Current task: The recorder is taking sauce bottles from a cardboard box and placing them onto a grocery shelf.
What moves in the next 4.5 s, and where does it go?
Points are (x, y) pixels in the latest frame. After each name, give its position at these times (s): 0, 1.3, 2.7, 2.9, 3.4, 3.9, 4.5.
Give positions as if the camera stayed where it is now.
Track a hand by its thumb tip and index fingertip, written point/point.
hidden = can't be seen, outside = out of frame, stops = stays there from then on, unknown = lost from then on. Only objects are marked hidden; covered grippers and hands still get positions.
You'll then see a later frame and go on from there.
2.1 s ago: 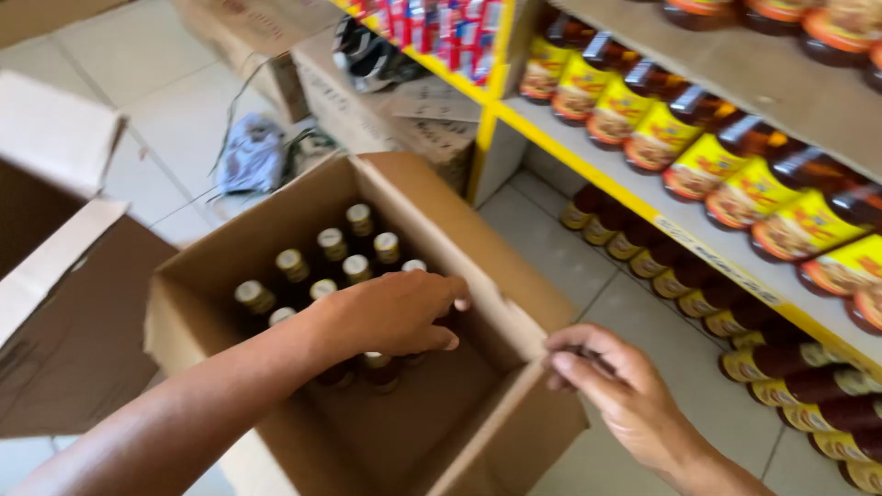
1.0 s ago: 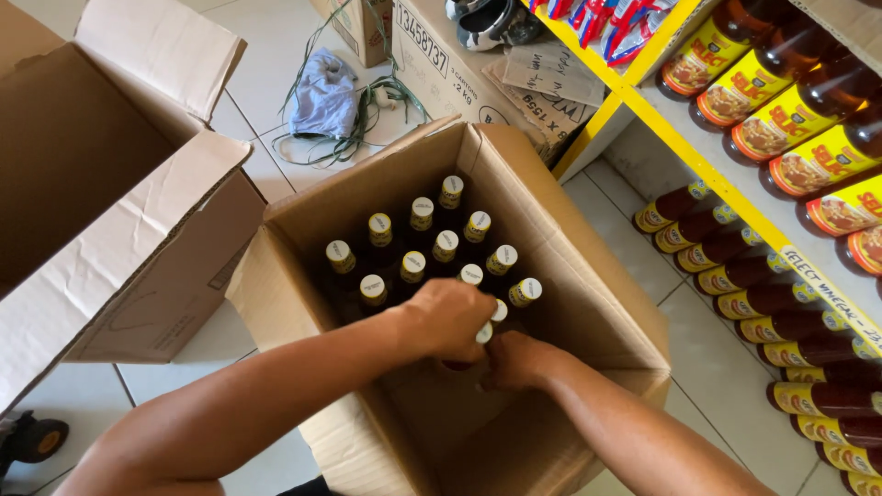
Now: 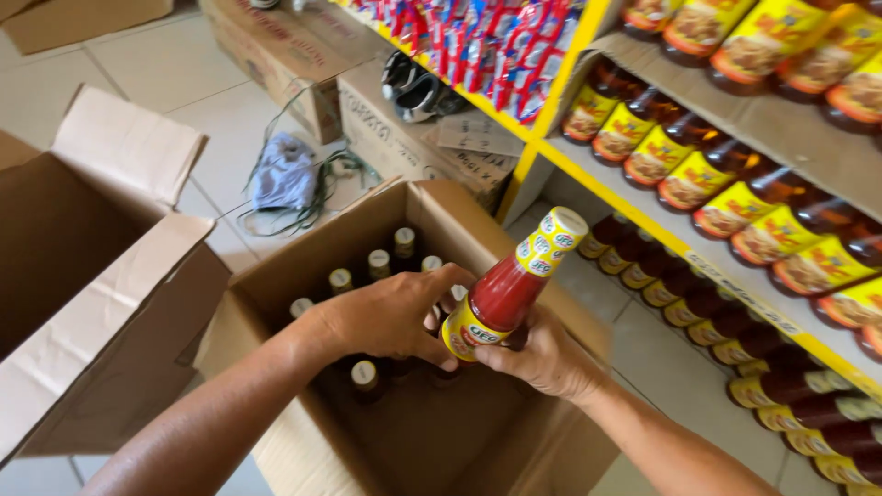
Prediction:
red ketchup bottle with yellow label: (507, 292) (771, 427) (726, 381) (721, 386) hidden hidden hidden
left hand: (450, 370)/(474, 284) (709, 468)/(728, 406) (704, 395)/(711, 362) (698, 394)/(702, 376) (681, 382)/(681, 375) (654, 380)/(659, 366) (697, 371)/(703, 360)
right hand: (477, 354)/(465, 306) (711, 475)/(715, 419) (703, 404)/(721, 386) (708, 400)/(716, 394) (712, 394)/(717, 394) (700, 399)/(699, 405) (711, 381)/(703, 380)

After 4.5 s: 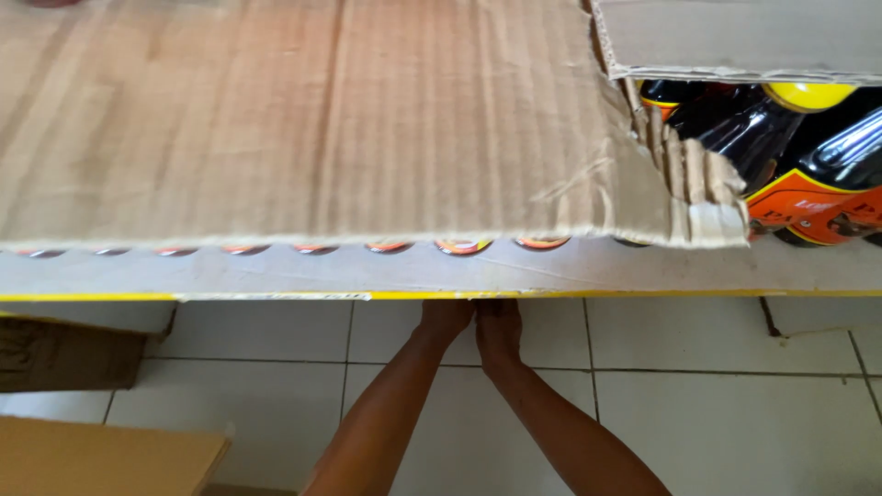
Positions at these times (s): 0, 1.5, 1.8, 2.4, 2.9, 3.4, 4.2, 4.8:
left hand: (473, 289)/(473, 272) outside outside outside outside outside outside outside
right hand: (484, 296)/(483, 294) outside outside outside outside outside outside outside

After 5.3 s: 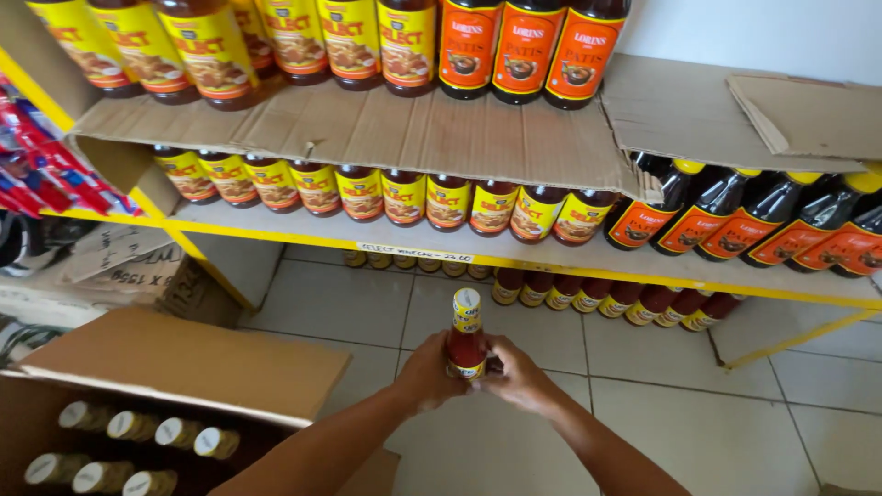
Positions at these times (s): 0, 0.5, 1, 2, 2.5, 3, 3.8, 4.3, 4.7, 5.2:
red ketchup bottle with yellow label: (466, 338) (476, 317) (474, 305) hidden hidden hidden hidden hidden hidden hidden
left hand: (473, 391)/(463, 340) (475, 360)/(466, 320) (474, 323)/(464, 304) (477, 288)/(472, 273) (483, 285)/(477, 270) (484, 287)/(479, 271) (349, 411)/(368, 366) outside/(207, 484) (259, 485)/(242, 477) (273, 476)/(259, 445)
right hand: (475, 382)/(473, 340) (476, 353)/(483, 321) (475, 327)/(480, 306) (486, 301)/(493, 293) (492, 296)/(500, 290) (486, 303)/(488, 301) (389, 361)/(385, 362) (235, 472)/(233, 462) outside/(227, 480) (196, 458)/(215, 425)

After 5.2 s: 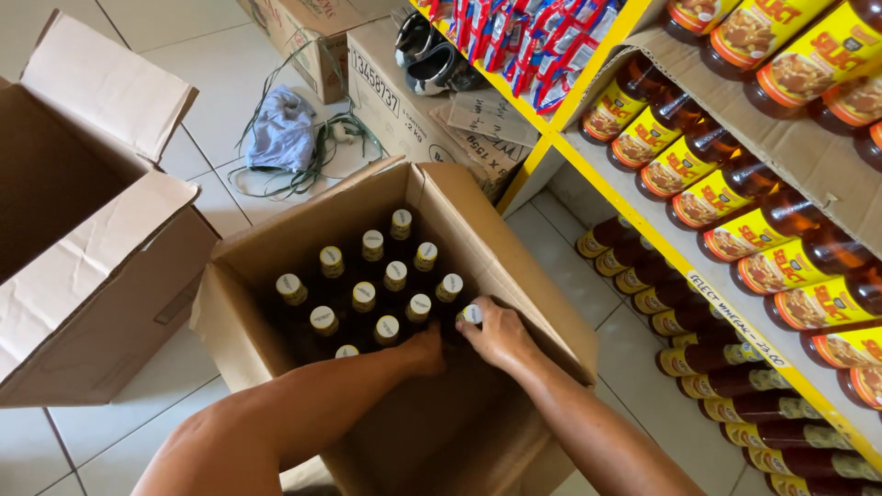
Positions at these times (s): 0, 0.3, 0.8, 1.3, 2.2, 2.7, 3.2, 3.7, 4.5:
red ketchup bottle with yellow label: (462, 328) (456, 330) (491, 341) (549, 323) (712, 344) (700, 356) (677, 363) (662, 352) hidden
left hand: (436, 362)/(433, 329) (440, 371)/(441, 328) (463, 380)/(471, 334) (534, 387)/(528, 325) (657, 400)/(638, 335) (662, 398)/(641, 350) (635, 391)/(618, 349) (630, 377)/(617, 341) (613, 347)/(614, 337)
right hand: (459, 324)/(476, 310) (457, 322)/(475, 314) (504, 329)/(507, 313) (562, 401)/(560, 312) (646, 392)/(684, 347) (636, 391)/(677, 362) (629, 387)/(660, 365) (620, 374)/(652, 355) (626, 353)/(632, 350)

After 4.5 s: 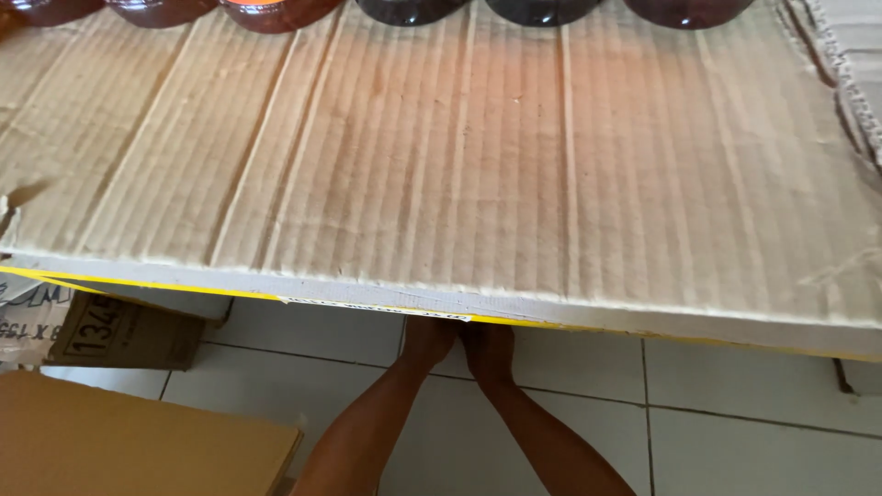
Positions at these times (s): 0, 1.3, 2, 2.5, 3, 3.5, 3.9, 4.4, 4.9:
left hand: (456, 315)/(453, 303) (474, 288)/(469, 272) (367, 433)/(359, 380) outside outside outside outside outside outside
right hand: (459, 322)/(467, 309) (461, 306)/(474, 293) (379, 420)/(380, 400) (305, 495)/(301, 469) outside outside outside outside outside

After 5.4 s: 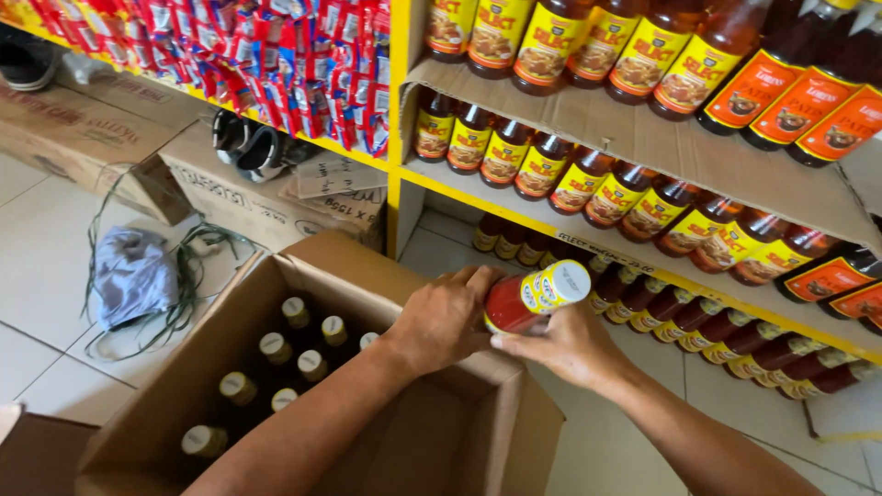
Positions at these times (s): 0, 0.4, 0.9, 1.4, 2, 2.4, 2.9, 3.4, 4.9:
red ketchup bottle with yellow label: (529, 298) (532, 302) (539, 324) (526, 311) hidden hidden hidden hidden hidden
left hand: (494, 337)/(497, 278) (517, 339)/(513, 297) (530, 356)/(525, 320) (540, 330)/(540, 302) (540, 312)/(535, 291) (536, 302)/(533, 293) (521, 296)/(518, 300) (538, 289)/(539, 283) (308, 407)/(315, 396)
right hand: (499, 344)/(511, 297) (522, 337)/(520, 311) (543, 346)/(541, 326) (535, 326)/(540, 306) (544, 307)/(550, 304) (547, 304)/(553, 301) (546, 299)/(551, 301) (540, 299)/(546, 298) (376, 454)/(381, 429)

